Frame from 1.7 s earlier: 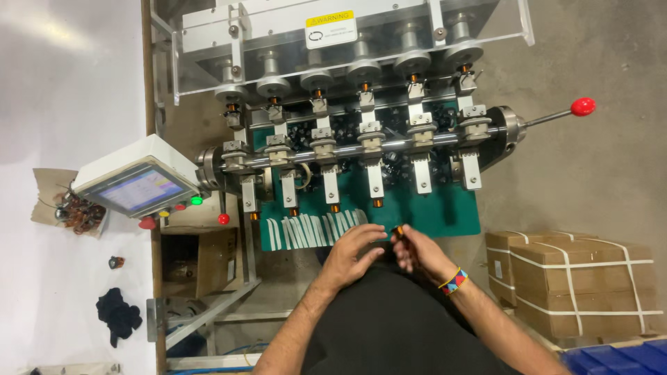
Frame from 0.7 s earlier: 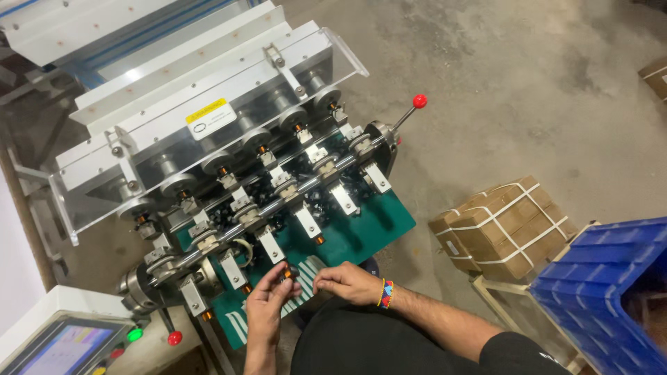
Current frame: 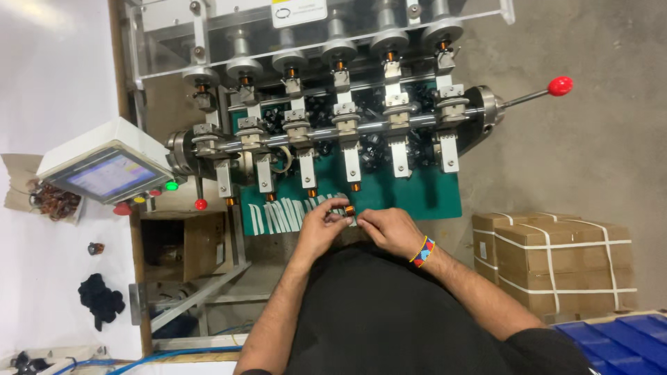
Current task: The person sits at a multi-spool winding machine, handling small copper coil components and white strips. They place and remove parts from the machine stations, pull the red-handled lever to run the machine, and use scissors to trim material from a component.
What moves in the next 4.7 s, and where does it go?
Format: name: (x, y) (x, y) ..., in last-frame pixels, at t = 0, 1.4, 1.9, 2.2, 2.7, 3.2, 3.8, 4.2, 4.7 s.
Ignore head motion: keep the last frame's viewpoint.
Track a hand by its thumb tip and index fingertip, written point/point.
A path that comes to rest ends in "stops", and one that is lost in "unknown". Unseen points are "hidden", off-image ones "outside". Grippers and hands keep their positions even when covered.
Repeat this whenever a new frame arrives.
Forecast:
small copper coil: (347, 210) (348, 218) (352, 226) (332, 220) (342, 225) (353, 207) (367, 186) stops
small copper coil: (355, 187) (355, 187) (355, 187) (355, 187) (355, 187) (356, 187) (333, 232) (291, 219) (307, 219)
white tape strip: hidden (354, 226) (360, 223) (333, 220) (342, 225) hidden hidden hidden hidden
left hand: (351, 224)/(350, 205) (348, 227)/(350, 209) (341, 227)/(352, 218) (329, 237)/(330, 213) (341, 230)/(334, 215) (339, 222)/(338, 212) (337, 240)/(342, 223) (308, 229)/(307, 210) (324, 228)/(324, 213)
right hand: (362, 223)/(363, 222) (358, 224)/(359, 207) (362, 221)/(362, 216) (342, 219)/(341, 215) (349, 231)/(348, 219) (366, 186)/(354, 189) (350, 213)/(350, 244) (322, 218)/(310, 223) (338, 234)/(340, 234)

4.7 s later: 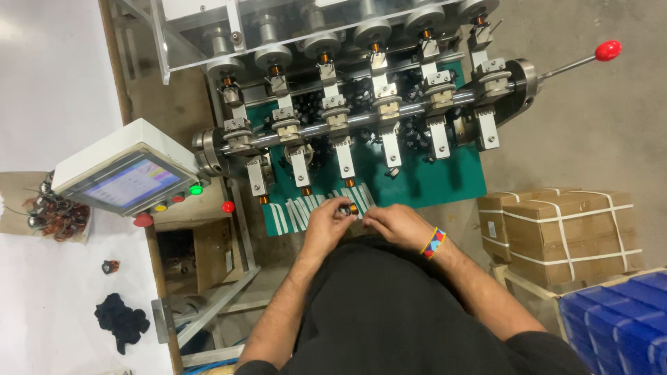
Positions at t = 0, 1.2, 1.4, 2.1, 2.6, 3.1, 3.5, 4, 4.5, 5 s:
small copper coil: (351, 209) (360, 229) (342, 210) (340, 217) (356, 211) (347, 208) (349, 220) (372, 208) (390, 208) (423, 168)
white tape strip: (369, 195) (369, 195) (369, 195) (369, 195) (368, 225) (359, 215) (360, 215) (375, 207) (390, 208) hidden
left hand: (356, 219)/(353, 203) (356, 235)/(358, 217) (347, 220)/(342, 202) (341, 224)/(334, 211) (359, 218)/(352, 201) (352, 216)/(350, 198) (340, 221)/(351, 214) (376, 218)/(366, 189) (393, 210)/(377, 191) (350, 165)/(344, 157)
right hand: (371, 223)/(371, 224) (367, 211)/(370, 225) (356, 222)/(363, 225) (358, 180)/(354, 173) (370, 217)/(363, 205) (367, 229)/(369, 230) (358, 215)/(361, 203) (379, 204)/(378, 197) (402, 217)/(395, 200) (411, 182)/(414, 169)

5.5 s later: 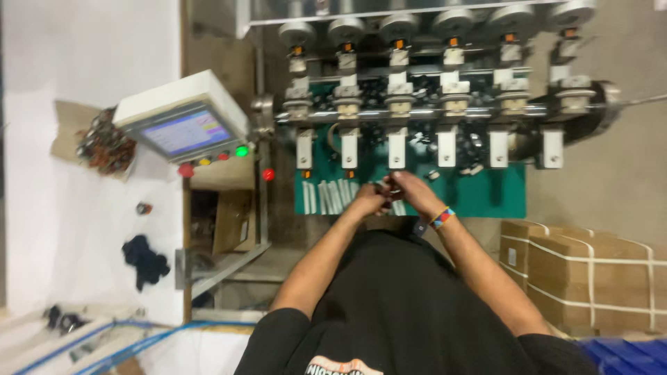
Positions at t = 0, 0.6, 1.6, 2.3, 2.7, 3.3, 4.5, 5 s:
small copper coil: (394, 191) (421, 203) (367, 201) (397, 198) (417, 199) (393, 203) (477, 169) (477, 169)
small copper coil: (350, 174) (350, 174) (350, 174) (350, 174) (350, 174) (350, 174) (350, 174) (359, 190)
white tape strip: (402, 208) (402, 208) (402, 208) (406, 221) (424, 216) (398, 202) hidden hidden
left hand: (397, 192)/(400, 194) (414, 215)/(419, 197) (370, 207)/(364, 191) (400, 208)/(397, 181) (419, 207)/(420, 191) (392, 215)/(396, 191) (329, 172)/(329, 171) (348, 195)/(345, 186)
right hand: (398, 171)/(386, 176) (424, 187)/(427, 208) (404, 199)/(408, 184) (408, 210)/(407, 195) (430, 225)/(426, 230) (412, 199)/(411, 190) (408, 195)/(407, 190) (364, 183)/(359, 201)

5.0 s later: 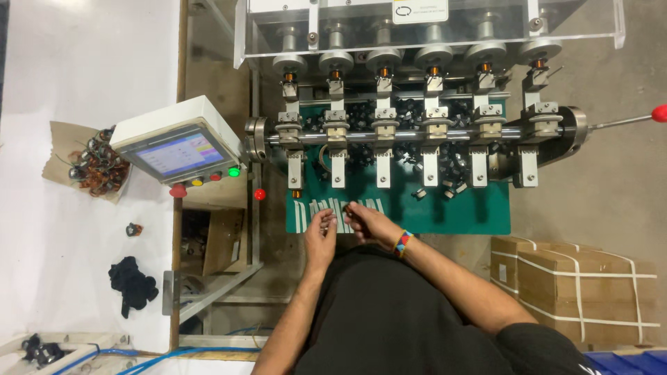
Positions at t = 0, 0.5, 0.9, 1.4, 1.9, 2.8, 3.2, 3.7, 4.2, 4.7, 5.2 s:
small copper coil: (347, 209) (386, 207) (399, 207) (354, 231) (346, 233) (397, 219) (381, 228) (375, 226) (422, 228) (432, 194) (432, 194)
small copper coil: (296, 194) (296, 194) (296, 194) (296, 194) (296, 194) (296, 194) (296, 194) (296, 194) (296, 194) (296, 194) (308, 207)
white tape strip: (379, 206) (379, 206) (379, 206) (379, 206) (382, 217) (404, 239) (386, 228) (379, 225) hidden hidden hidden
left hand: (337, 215)/(334, 205) (381, 213)/(381, 194) (398, 216)/(394, 199) (356, 240)/(350, 225) (349, 241)/(344, 225) (397, 233)/(398, 214) (370, 230)/(377, 222) (372, 238)/(371, 207) (386, 219)/(374, 209) (279, 184)/(278, 183) (304, 216)/(301, 208)
right hand: (352, 202)/(347, 220) (399, 228)/(392, 237) (407, 227)/(408, 229) (376, 200)/(375, 187) (376, 203)/(374, 194) (401, 224)/(402, 210) (394, 227)/(396, 223) (381, 225)/(382, 221) (420, 226)/(421, 222) (378, 218)/(380, 208) (310, 201)/(309, 219)

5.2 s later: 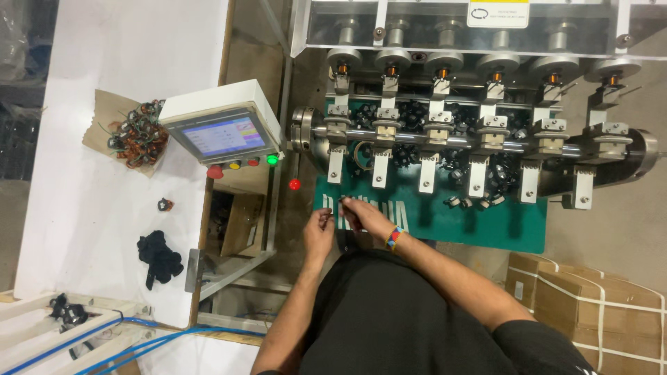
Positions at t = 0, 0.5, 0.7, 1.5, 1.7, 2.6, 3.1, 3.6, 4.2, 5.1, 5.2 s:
small copper coil: (344, 202) (415, 206) (424, 245) (369, 224) (367, 224) (437, 223) (408, 225) (411, 230) hidden hidden hidden
white tape strip: (402, 216) (402, 216) (402, 216) (402, 216) (405, 219) (437, 230) (409, 223) (411, 230) hidden hidden hidden
left hand: (335, 210)/(332, 202) (405, 212)/(408, 196) (413, 252)/(421, 238) (370, 232)/(366, 216) (367, 233)/(363, 218) (427, 228)/(431, 215) (402, 236)/(403, 207) (414, 228)/(408, 213) (443, 188)/(445, 150) (436, 174)/(436, 149) (432, 181)/(434, 152)
right hand: (344, 197)/(340, 214) (424, 230)/(416, 241) (440, 228)/(436, 228) (401, 205)/(402, 193) (397, 197)/(397, 195) (447, 241)/(445, 241) (424, 222)/(423, 215) (414, 244)/(413, 226) (495, 238)/(496, 226) (514, 292)/(512, 290) (513, 292)/(511, 290)

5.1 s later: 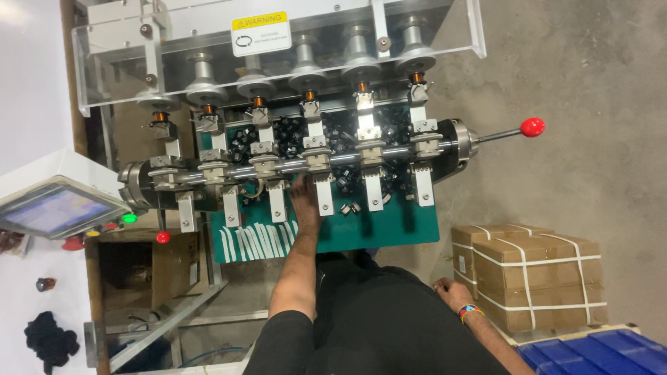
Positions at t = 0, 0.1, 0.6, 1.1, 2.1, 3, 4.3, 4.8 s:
handful of black bobbins: hidden hidden (298, 183) (326, 234) (368, 255) (368, 253) (332, 251) (308, 259)
black bobbin: hidden hidden hidden hidden (400, 231) (426, 211) stops
black bobbin: hidden hidden hidden hidden hidden (383, 241) (381, 211) (381, 211)
black bobbin: hidden hidden hidden hidden hidden hidden (345, 238) (340, 213)
left hand: (322, 184)/(311, 161) (321, 192)/(310, 165) (321, 185)/(308, 170) (310, 215)/(331, 211) (368, 230)/(383, 237) (372, 230)/(375, 216) (335, 231)/(339, 223) (311, 238)/(323, 241)
right hand: (429, 280)/(429, 277) (428, 280)/(429, 277) (425, 284)/(425, 283) (373, 242)/(374, 237) (391, 228)/(391, 218) (386, 240)/(382, 222) (340, 246)/(342, 230) (337, 215)/(338, 212)

